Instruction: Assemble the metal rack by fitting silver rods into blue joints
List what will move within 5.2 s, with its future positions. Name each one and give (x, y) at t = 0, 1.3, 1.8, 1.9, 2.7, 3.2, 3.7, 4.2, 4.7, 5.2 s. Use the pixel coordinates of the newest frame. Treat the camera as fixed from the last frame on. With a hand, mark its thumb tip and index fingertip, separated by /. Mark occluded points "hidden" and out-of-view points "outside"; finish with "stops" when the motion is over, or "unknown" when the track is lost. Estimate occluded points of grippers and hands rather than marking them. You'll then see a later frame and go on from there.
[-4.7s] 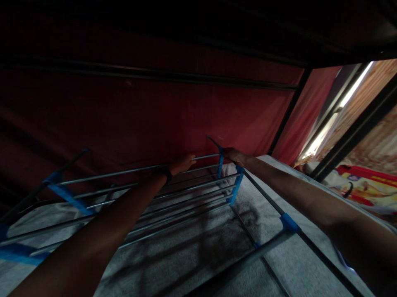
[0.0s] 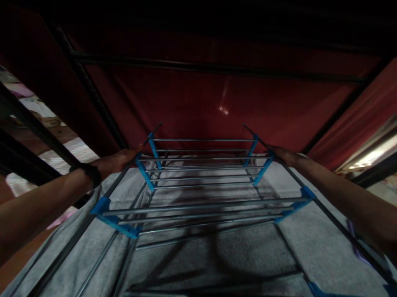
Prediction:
metal rack with blue joints: (205, 181) (210, 197) stops
silver rod: (210, 224) (210, 224) (210, 224) (213, 224) (211, 219) stops
right hand: (266, 147)/(265, 150) (357, 219)/(339, 205) (229, 279)/(215, 261) (209, 257)/(197, 241) (183, 228)/(175, 228) (182, 227)/(173, 225) (184, 227)/(175, 225) stops

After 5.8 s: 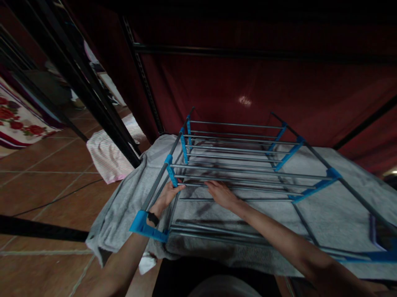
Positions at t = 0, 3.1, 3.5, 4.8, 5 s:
left hand: (185, 186)/(182, 186) (186, 186)/(183, 181) (177, 198)/(177, 185) (185, 194)/(182, 190) (186, 193)/(182, 192)
right hand: (210, 190)/(204, 184) (310, 190)/(307, 188) unknown

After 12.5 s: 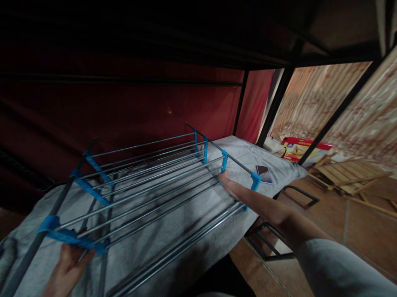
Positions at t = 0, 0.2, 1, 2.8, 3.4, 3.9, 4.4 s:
metal rack with blue joints: (166, 180) (167, 182) (168, 187) (166, 187) (164, 191) (170, 187) (165, 190)
right hand: (235, 184)/(226, 181) (221, 176)/(216, 174) (176, 272)/(163, 266) (163, 274)/(160, 273) (142, 293)/(127, 293) outside outside

